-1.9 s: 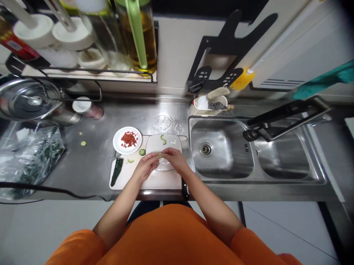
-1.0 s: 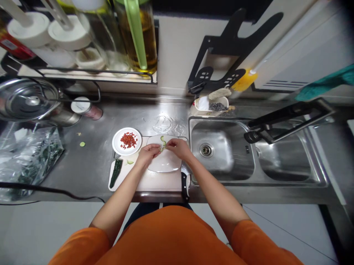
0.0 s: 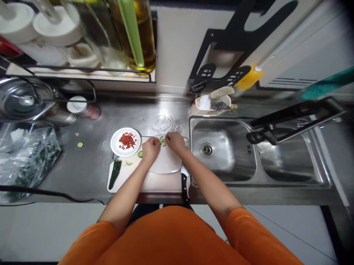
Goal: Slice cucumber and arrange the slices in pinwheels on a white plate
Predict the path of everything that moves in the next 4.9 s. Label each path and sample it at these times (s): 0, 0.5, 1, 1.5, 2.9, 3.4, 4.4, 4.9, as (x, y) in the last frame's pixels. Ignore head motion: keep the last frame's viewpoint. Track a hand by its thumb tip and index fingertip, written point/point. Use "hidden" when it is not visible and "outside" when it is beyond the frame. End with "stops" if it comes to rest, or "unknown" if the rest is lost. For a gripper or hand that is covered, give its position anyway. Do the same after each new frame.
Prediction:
thin cucumber slice: hidden hidden hidden hidden (147, 157) (166, 158) (177, 152) (177, 153)
left hand: (158, 142)/(159, 140) (158, 142)/(159, 141) (158, 142)/(159, 141) (156, 141)/(156, 140) (146, 158)/(145, 158) (166, 158)/(164, 156) (173, 161)/(175, 156) (174, 163)/(175, 156)
right hand: (168, 138)/(166, 140) (168, 138)/(167, 139) (168, 138)/(167, 139) (170, 142)/(168, 141) (162, 162)/(159, 158) (169, 156)/(169, 156) (182, 153)/(181, 152) (180, 161)/(178, 152)

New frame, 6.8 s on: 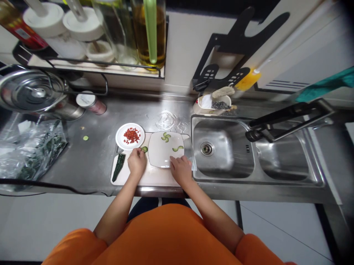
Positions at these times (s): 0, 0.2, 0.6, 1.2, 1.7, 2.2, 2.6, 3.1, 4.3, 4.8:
thin cucumber slice: (144, 149) (144, 149) (153, 151) (154, 156) (163, 156) (170, 162) (179, 152) stops
thin cucumber slice: hidden hidden (154, 153) (161, 160) stops
left hand: (142, 151)/(142, 150) (141, 151)/(141, 150) (150, 152)/(150, 151) (154, 156)/(152, 156) (162, 157)/(161, 157) (172, 155)/(171, 160) (176, 146)/(176, 143) (176, 147)/(177, 146) (176, 144)/(178, 144) (176, 144)/(178, 144)
right hand: (172, 162)/(171, 158) (171, 162)/(170, 158) (169, 158)/(166, 155) (163, 159)/(162, 158) (167, 157)/(165, 153) (175, 162)/(173, 162) (182, 153)/(181, 153) (184, 153)/(181, 153) (182, 154)/(180, 152) (179, 157)/(177, 153)

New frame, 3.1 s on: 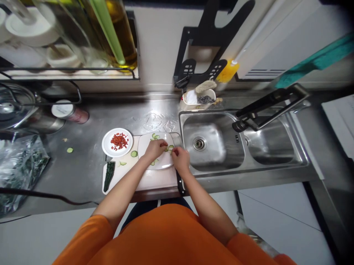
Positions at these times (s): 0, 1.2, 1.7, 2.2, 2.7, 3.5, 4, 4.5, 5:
left hand: (165, 147)/(167, 146) (166, 144)/(168, 143) (166, 143)/(168, 143) (164, 142)/(166, 140) (151, 165)/(152, 162) (156, 174)/(157, 166) (150, 167)/(154, 160) (151, 169)/(156, 162) (150, 169)/(155, 159)
right hand: (175, 152)/(172, 152) (172, 153)/(170, 152) (170, 156)/(168, 153) (170, 156)/(168, 153) (159, 161)/(157, 161) (159, 162)/(156, 161) (160, 168)/(156, 166) (159, 173)/(157, 169) (161, 173)/(157, 169)

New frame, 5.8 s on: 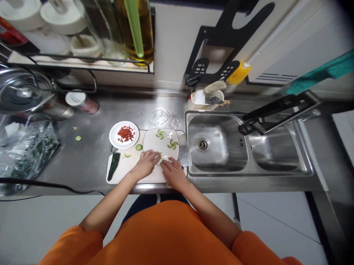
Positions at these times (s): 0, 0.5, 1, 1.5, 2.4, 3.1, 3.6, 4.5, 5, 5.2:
thin cucumber slice: hidden hidden hidden hidden (138, 147) (157, 156) (159, 158) stops
left hand: (153, 163)/(163, 157) (153, 162)/(162, 156) (153, 162)/(163, 156) (153, 162)/(162, 155) (138, 149)/(137, 149) (158, 158)/(156, 157) (159, 158)/(160, 157) (157, 159)/(158, 157) stops
right hand: (164, 171)/(160, 164) (164, 170)/(160, 165) (162, 170)/(158, 164) (163, 171)/(159, 164) (163, 172)/(159, 167) (160, 155)/(159, 156) (162, 157)/(161, 158) (165, 154)/(163, 156) stops

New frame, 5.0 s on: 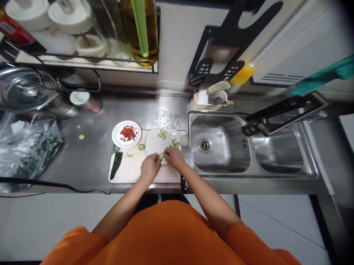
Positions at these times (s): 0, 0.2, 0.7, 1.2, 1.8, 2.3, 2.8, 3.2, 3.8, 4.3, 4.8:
thin cucumber slice: hidden hidden hidden hidden (141, 147) (141, 147) (154, 152) (154, 149) (152, 144) stops
left hand: (159, 159)/(160, 158) (159, 159)/(159, 158) (160, 159)/(160, 159) (160, 159)/(160, 158) (138, 150)/(136, 148) (140, 148)/(140, 147) (154, 153)/(152, 151) (154, 150)/(152, 149) (150, 146)/(151, 146) (152, 153)/(152, 145) (153, 155)/(152, 146)
right hand: (166, 154)/(165, 155) (166, 154)/(165, 155) (165, 153)/(165, 156) (168, 157)/(167, 159) (172, 164)/(170, 165) (170, 166)/(168, 168) (158, 150)/(156, 148) (158, 147)/(157, 148) (156, 141)/(155, 143) (156, 145)/(155, 144) (157, 152)/(153, 145)

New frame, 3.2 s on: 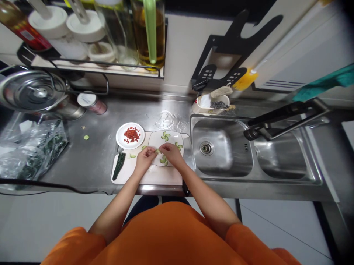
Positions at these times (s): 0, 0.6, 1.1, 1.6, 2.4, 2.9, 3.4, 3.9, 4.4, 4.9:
thin cucumber slice: hidden hidden hidden hidden (145, 148) (145, 148) (146, 149) (153, 152) (157, 155) (156, 153)
left hand: (157, 152)/(155, 151) (153, 148)/(154, 148) (155, 154)/(155, 147) (155, 157)/(154, 148) (139, 151)/(139, 146) (144, 151)/(143, 146) (144, 151)/(144, 149) (152, 151)/(151, 151) (155, 150)/(155, 153) (157, 150)/(154, 152)
right hand: (161, 149)/(160, 150) (158, 143)/(157, 145) (159, 147)/(158, 146) (159, 154)/(156, 147) (164, 153)/(162, 148) (165, 159)/(163, 154) (163, 159)/(161, 156) (161, 152)/(158, 149) stops

